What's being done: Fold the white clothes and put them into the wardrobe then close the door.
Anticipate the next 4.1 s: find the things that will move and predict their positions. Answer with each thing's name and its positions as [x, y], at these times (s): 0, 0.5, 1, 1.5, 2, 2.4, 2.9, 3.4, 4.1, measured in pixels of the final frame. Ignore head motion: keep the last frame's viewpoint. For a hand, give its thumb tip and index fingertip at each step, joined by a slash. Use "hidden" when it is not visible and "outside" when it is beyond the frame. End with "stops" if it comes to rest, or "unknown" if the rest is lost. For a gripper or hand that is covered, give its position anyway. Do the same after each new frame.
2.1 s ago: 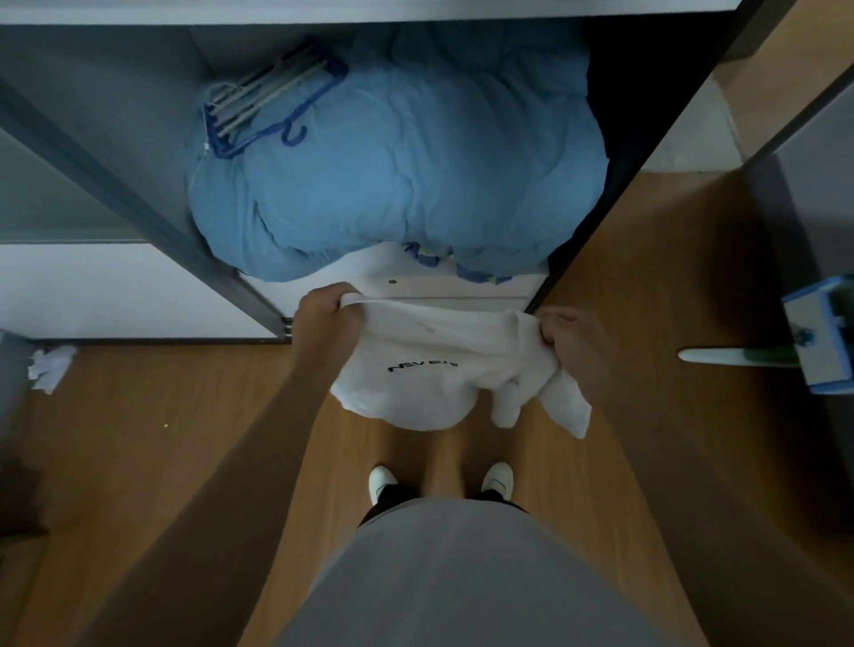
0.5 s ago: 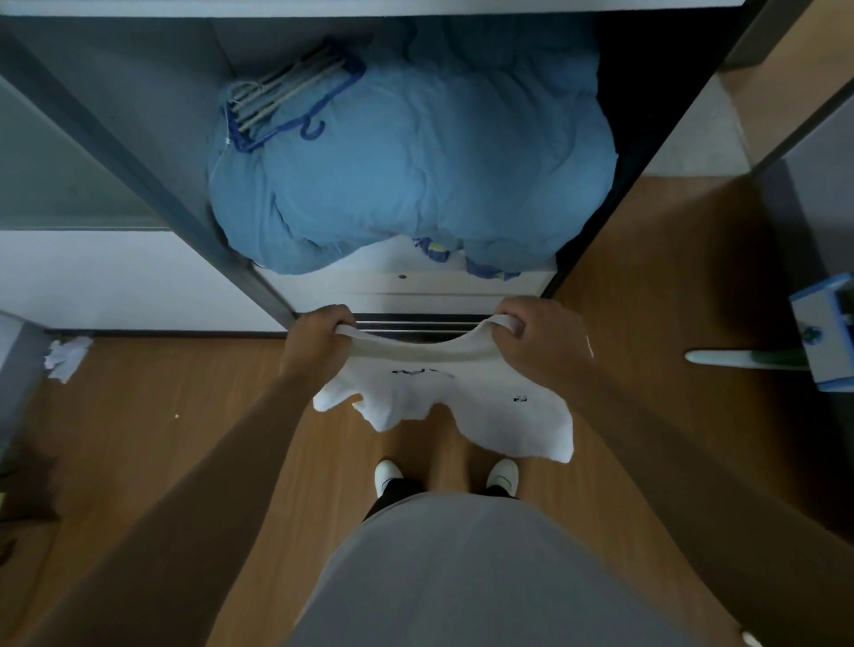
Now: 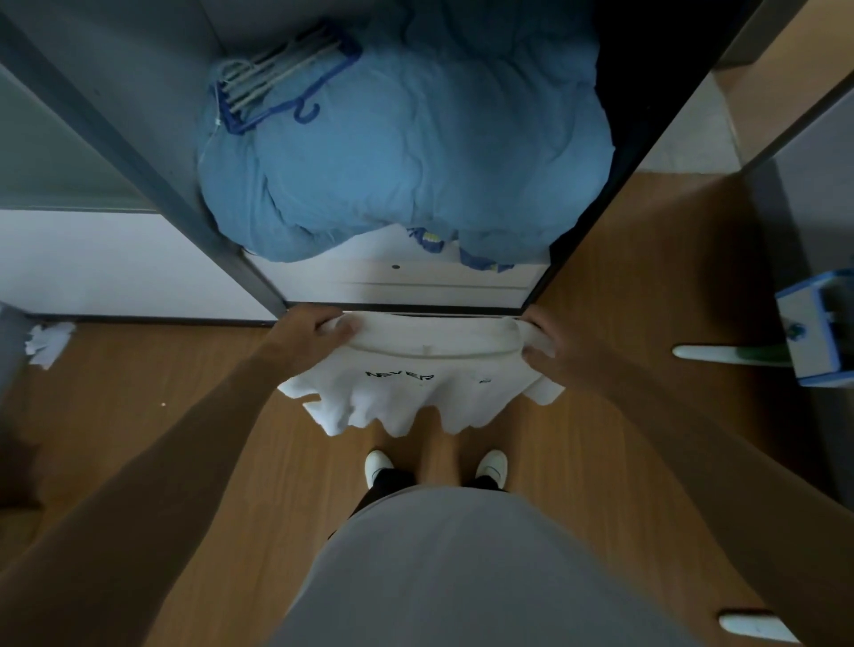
white shirt with black lettering: [424, 371] [444, 334] [443, 339] [435, 349] [440, 350] [442, 370] [470, 371] [444, 345] [434, 359]
left hand: [351, 323]/[335, 339] [371, 299]/[365, 330] [433, 303]/[428, 322] [442, 313]/[438, 281] [430, 316]/[441, 295] [424, 310]/[433, 295] [430, 332]/[434, 313] [381, 305]/[388, 306] [400, 330]/[415, 286]
right hand: [517, 350]/[518, 339] [535, 279]/[541, 290] [460, 283]/[452, 292] [455, 280]/[436, 297] [456, 302]/[471, 261] [455, 300]/[453, 302] [443, 296]/[428, 299] [461, 294]/[439, 281] [431, 309]/[448, 331]

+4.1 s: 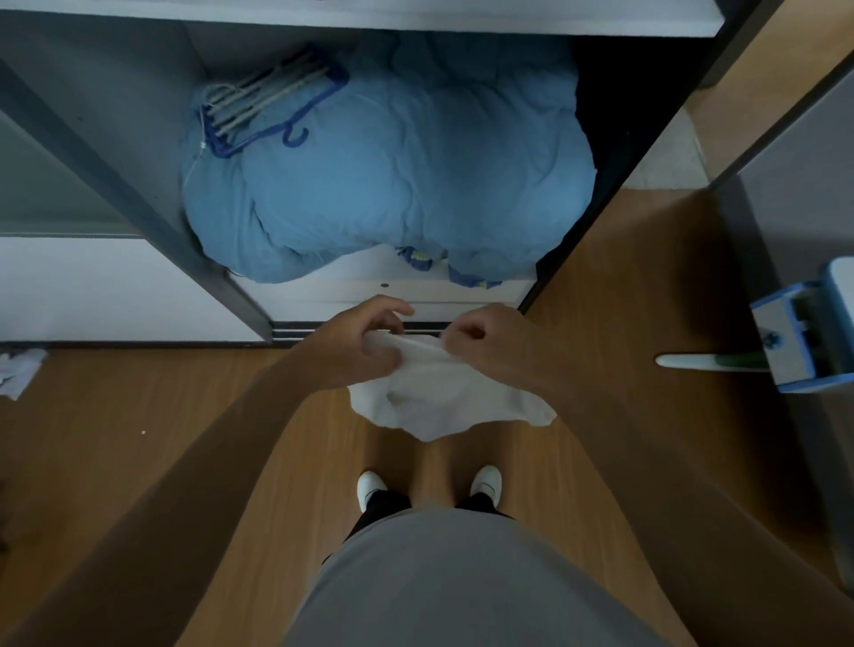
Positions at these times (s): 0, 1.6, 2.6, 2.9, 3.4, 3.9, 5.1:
white shirt with black lettering: [438, 387] [408, 397] [393, 363] [396, 373] [406, 364] [441, 381] [394, 374]
left hand: [402, 357]/[416, 313] [355, 323]/[389, 329] [353, 324]/[356, 321] [348, 321]/[354, 328] [346, 294]/[381, 315] [407, 348]/[418, 344] [360, 341]/[378, 333]
right hand: [435, 337]/[450, 358] [379, 362]/[371, 371] [439, 327]/[433, 335] [451, 319]/[476, 354] [441, 356]/[437, 331] [506, 312]/[480, 317] [431, 384]/[439, 330]

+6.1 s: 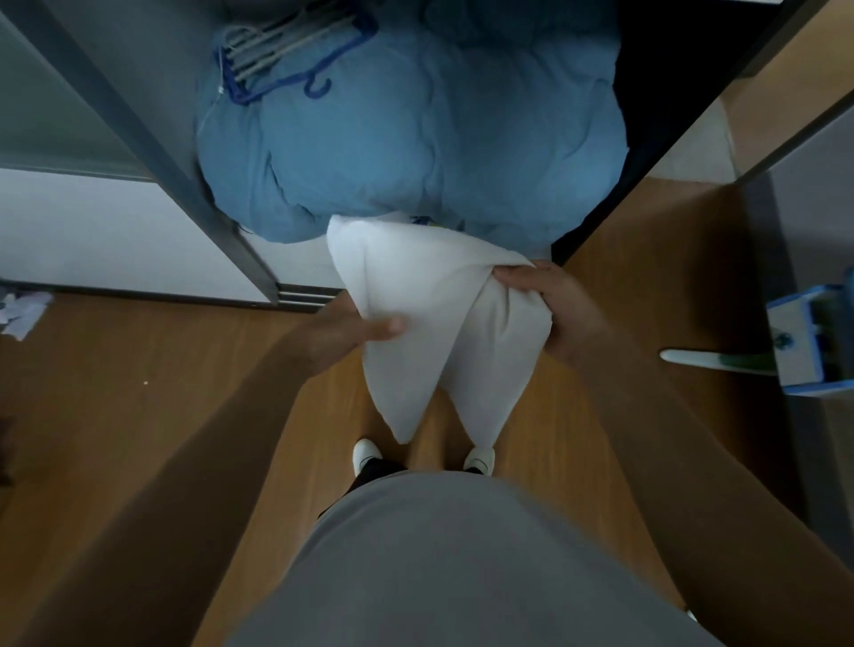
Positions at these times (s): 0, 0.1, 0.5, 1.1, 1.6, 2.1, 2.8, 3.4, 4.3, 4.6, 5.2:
white shirt with black lettering: [444, 310] [452, 318] [435, 297] [479, 327] [479, 336] [466, 337] [418, 342] [293, 248] outside outside outside
left hand: [411, 316]/[411, 287] [416, 297]/[413, 283] [373, 259]/[389, 266] [393, 304]/[391, 316] [385, 308]/[392, 319] [377, 311]/[382, 327] [358, 304]/[366, 267] [206, 232]/[205, 151] outside outside outside
right hand: [490, 275]/[473, 274] [492, 265]/[478, 269] [547, 238]/[515, 249] [518, 270]/[513, 282] [529, 272]/[522, 277] [509, 277]/[505, 283] [482, 297]/[473, 311] [375, 230]/[368, 223] outside outside outside

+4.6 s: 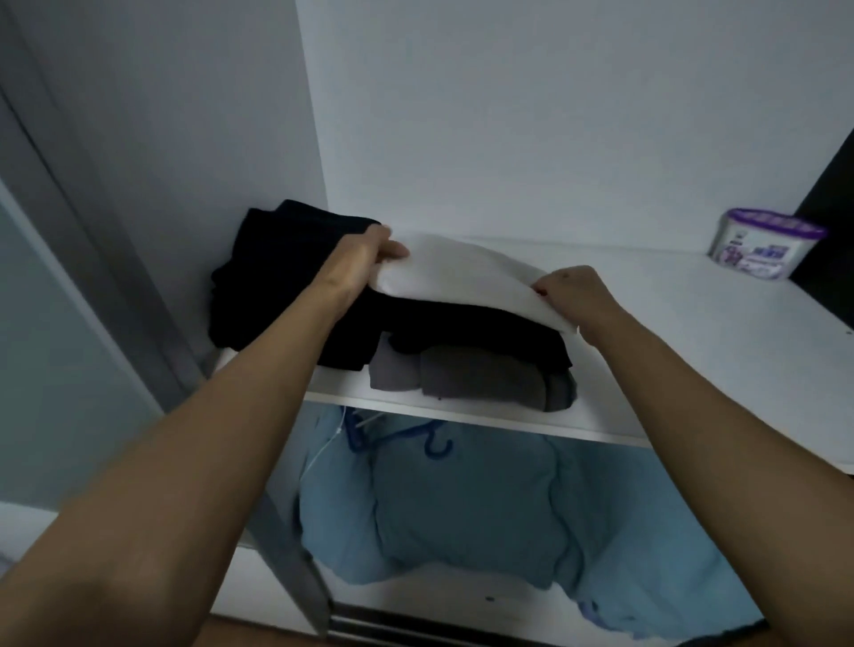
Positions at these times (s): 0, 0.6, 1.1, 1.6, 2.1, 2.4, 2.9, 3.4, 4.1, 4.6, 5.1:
white shirt with black lettering: [467, 276] [464, 281] [478, 257] [486, 220] [498, 218] [498, 218] [498, 218] [498, 218] [498, 218] hidden hidden
stack of folded black clothes: [287, 277] [302, 287] [326, 265] [347, 239] [341, 233] [341, 233] [341, 233] [341, 233] hidden hidden hidden
stack of folded grey and black clothes: [472, 354] [450, 355] [467, 320] [480, 275] [486, 270] [486, 270] [486, 270] [486, 270] [486, 270] hidden hidden
sliding wardrobe door with frosted glass: hidden hidden hidden hidden hidden hidden [126, 262] [142, 272] [274, 335] [401, 362] [499, 374]
left hand: [396, 240]/[412, 258] [352, 253]/[346, 231] [362, 273]/[354, 242] [374, 249]/[369, 220] [352, 248]/[339, 226] [224, 324]/[215, 281] [141, 417]/[136, 359] [159, 375]/[141, 344] [439, 358]/[376, 375] [476, 353]/[516, 228] [683, 373]/[815, 255]
right hand: [536, 292]/[534, 302] [428, 282]/[436, 268] [456, 258]/[461, 243] [466, 220]/[470, 214] [449, 232]/[436, 222] [342, 227]/[312, 221] [121, 213]/[96, 244] [155, 230]/[130, 253] [461, 230]/[413, 253] [744, 278]/[673, 289] outside

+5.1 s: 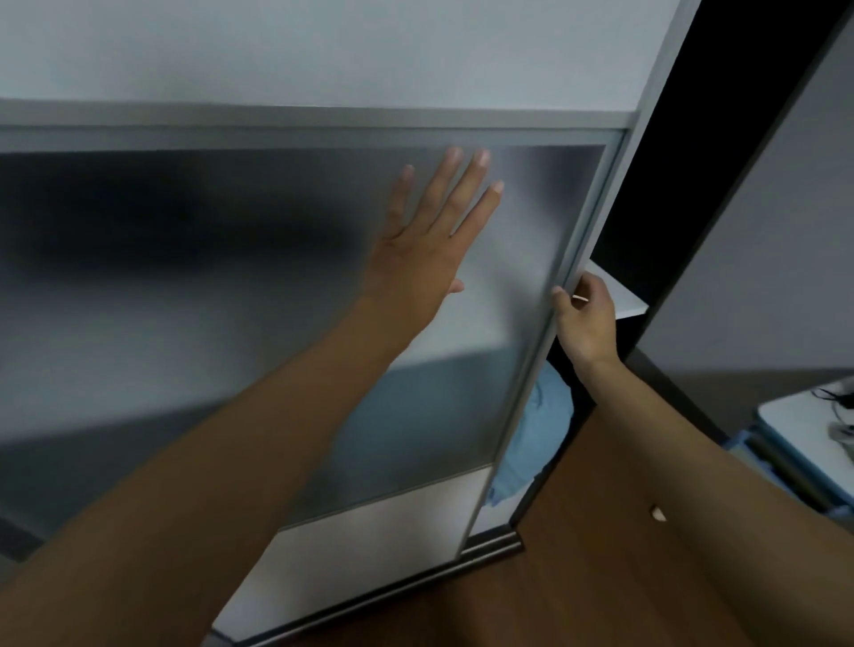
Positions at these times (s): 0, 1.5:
sliding wardrobe door with frosted glass: [314, 327] [503, 313]
left hand: [446, 286]/[487, 182] [594, 260]/[672, 160]
right hand: [556, 288]/[564, 278] [689, 285]/[693, 284]

